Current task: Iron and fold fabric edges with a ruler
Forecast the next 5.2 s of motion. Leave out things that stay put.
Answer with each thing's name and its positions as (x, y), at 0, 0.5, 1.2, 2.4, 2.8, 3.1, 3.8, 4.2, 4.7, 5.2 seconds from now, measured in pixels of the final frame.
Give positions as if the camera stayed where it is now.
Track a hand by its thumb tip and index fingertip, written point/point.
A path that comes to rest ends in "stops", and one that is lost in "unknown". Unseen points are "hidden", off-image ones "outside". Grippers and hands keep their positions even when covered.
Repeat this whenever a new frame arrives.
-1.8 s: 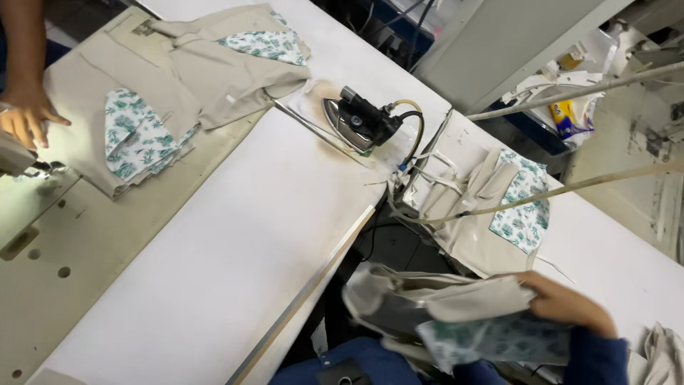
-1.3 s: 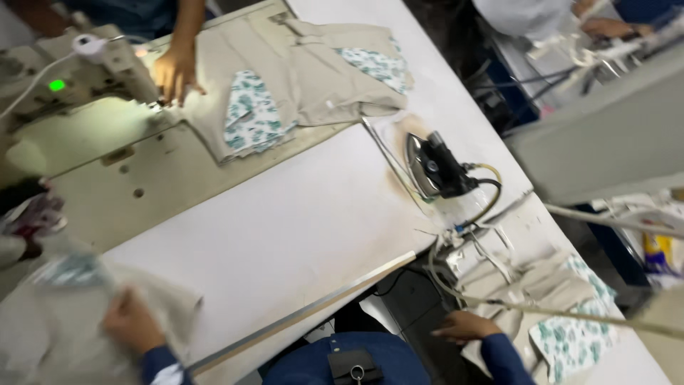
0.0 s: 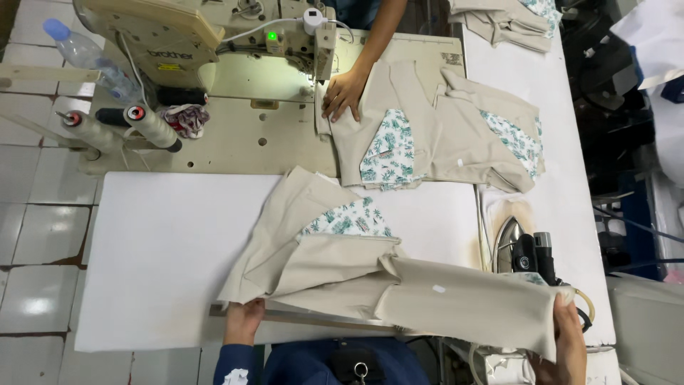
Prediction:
beige shorts with leaf-print pockets: (369, 273) (345, 201) (325, 240) stops
long metal ruler: (315, 319) (315, 319) (315, 319) (312, 284) (313, 286) (311, 289) (315, 288) (313, 289) (317, 288) (326, 286)
black and silver steam iron: (526, 255) (526, 255) (526, 255) (526, 255) (526, 255) (526, 255) (527, 266) (492, 315) (451, 318) (395, 319)
left hand: (244, 292)/(244, 286) (80, 237)/(65, 230) (230, 314)/(220, 316) (407, 320)/(412, 307) (431, 308)/(431, 305) (432, 308)/(431, 304) (435, 304)/(437, 306) (436, 305)/(438, 306) (386, 306)/(378, 303) (346, 302)/(345, 302)
right hand: (564, 299)/(552, 291) (590, 206)/(587, 188) (392, 336)/(391, 308) (436, 299)/(443, 296) (440, 316)/(446, 296) (443, 306)/(446, 298) (539, 229)/(530, 241) (477, 322)/(483, 319) (439, 337)/(447, 331) (379, 333)/(391, 329)

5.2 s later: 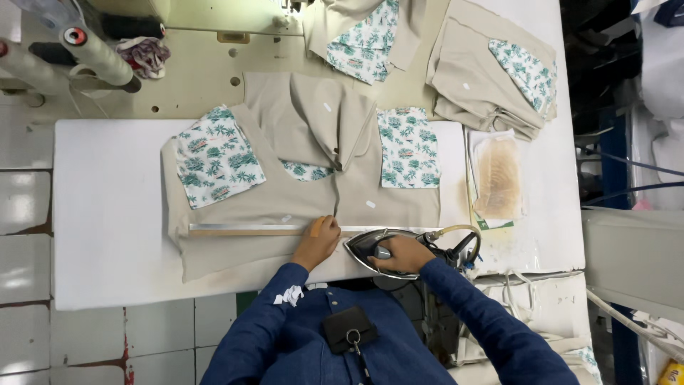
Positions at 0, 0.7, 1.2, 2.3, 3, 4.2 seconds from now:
long metal ruler: (315, 230) (318, 237) (315, 236) (280, 243) (256, 247) (249, 252)
black and silver steam iron: (387, 253) (351, 254) (322, 257) (271, 267) (255, 272) (226, 277)
left hand: (337, 242)/(336, 242) (307, 251)/(301, 249) (270, 258)/(264, 255) (189, 269)/(190, 268) (214, 268)/(204, 269) (119, 309)/(116, 310)
right hand: (371, 267)/(383, 263) (330, 272)/(344, 265) (300, 280)/(315, 272) (239, 285)/(259, 274) (229, 298)/(248, 284) (193, 304)/(216, 281)

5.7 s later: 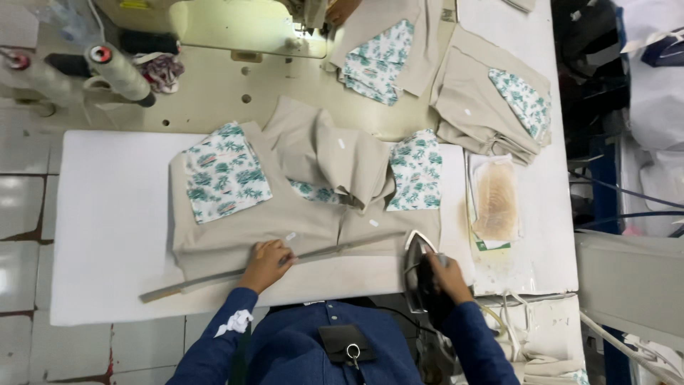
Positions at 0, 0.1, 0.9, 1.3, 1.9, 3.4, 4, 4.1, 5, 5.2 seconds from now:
beige shorts with leaf-print pockets: (312, 198) (312, 198) (312, 198) (312, 198) (312, 198) (337, 203) (330, 199) (336, 199) (340, 219) (360, 222)
long metal ruler: (273, 267) (280, 261) (332, 292) stops
black and silver steam iron: (425, 278) (461, 275) (498, 217) stops
left hand: (295, 267)/(293, 266) (297, 263)/(295, 263) (311, 260)/(306, 248) (300, 265)/(287, 238) (299, 264)/(280, 237) (219, 274)/(222, 273) (232, 270)/(230, 268) unknown
right hand: (425, 257)/(429, 276) (466, 246)/(467, 266) (404, 212)/(403, 205) (295, 251)/(296, 250) (307, 222)/(309, 222) (311, 178)/(312, 173) (269, 206)/(262, 172) (278, 195)/(266, 176) (334, 249)/(330, 231) (350, 262)/(333, 257)

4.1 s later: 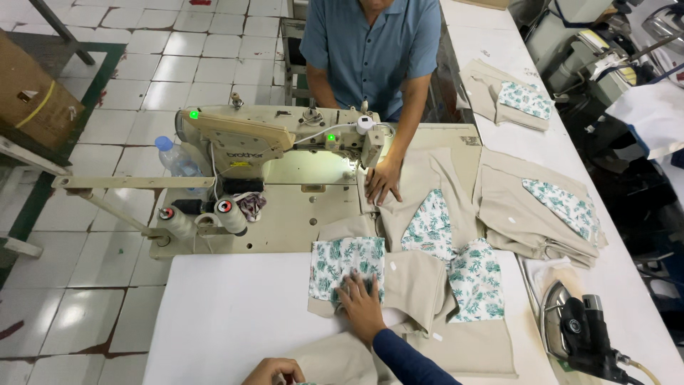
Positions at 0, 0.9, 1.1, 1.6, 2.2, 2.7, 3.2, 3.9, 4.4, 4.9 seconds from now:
beige shorts with leaf-print pockets: (404, 315) (413, 337) (428, 340) (445, 342) (455, 375) (384, 277) (380, 282) (384, 282) (384, 282) (381, 315)
right hand: (345, 310)/(334, 291) (412, 371)/(402, 350) outside/(405, 380) outside (554, 362)/(547, 333) (467, 276)/(484, 252) (488, 318)/(498, 312) (507, 307)/(513, 306) (496, 314)/(503, 315) (513, 349)/(517, 360)

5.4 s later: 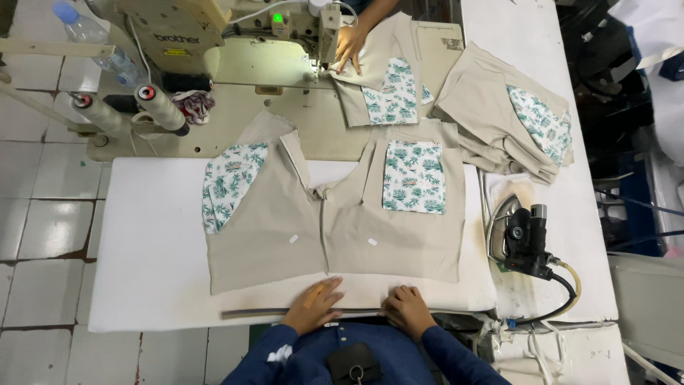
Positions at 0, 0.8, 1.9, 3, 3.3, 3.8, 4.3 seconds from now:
long metal ruler: (347, 312) (352, 251) (359, 254) (347, 256) (348, 260) (349, 262) (351, 265)
black and silver steam iron: (519, 238) (519, 238) (515, 238) (436, 291) (405, 288) (390, 291) (362, 283)
left hand: (343, 314)/(342, 295) (360, 266)/(359, 257) (441, 280)/(445, 281) (373, 275)/(367, 273) (347, 277)/(343, 269) (327, 273)/(325, 274) (324, 268)/(323, 265)
right hand: (377, 315)/(386, 305) (453, 280)/(456, 270) (530, 211)/(535, 223) (425, 305)/(436, 301) (390, 302)/(402, 297) (376, 304)/(386, 295) (340, 296)/(355, 289)

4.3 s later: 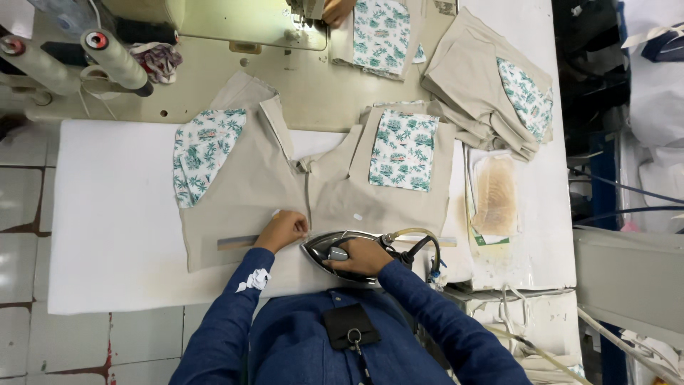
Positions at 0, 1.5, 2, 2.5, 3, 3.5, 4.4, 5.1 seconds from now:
long metal ruler: (337, 240) (270, 237) (267, 238) (262, 241) (263, 243) (259, 242) (281, 238) (329, 263)
black and silver steam iron: (347, 257) (314, 257) (288, 257) (252, 266) (236, 270) (215, 272) (345, 257) (492, 211)
left hand: (307, 241)/(306, 239) (267, 252)/(262, 251) (239, 260)/(232, 259) (212, 263)/(205, 264) (196, 266)/(191, 268) (103, 292)/(100, 284) (274, 230)/(275, 220) (349, 270)/(348, 256)
right hand: (326, 271)/(340, 263) (296, 281)/(314, 271) (266, 278)/(287, 269) (228, 287)/(252, 276) (209, 289)/(236, 277) (180, 288)/(215, 276) (320, 251)/(337, 253) (502, 183)/(498, 206)

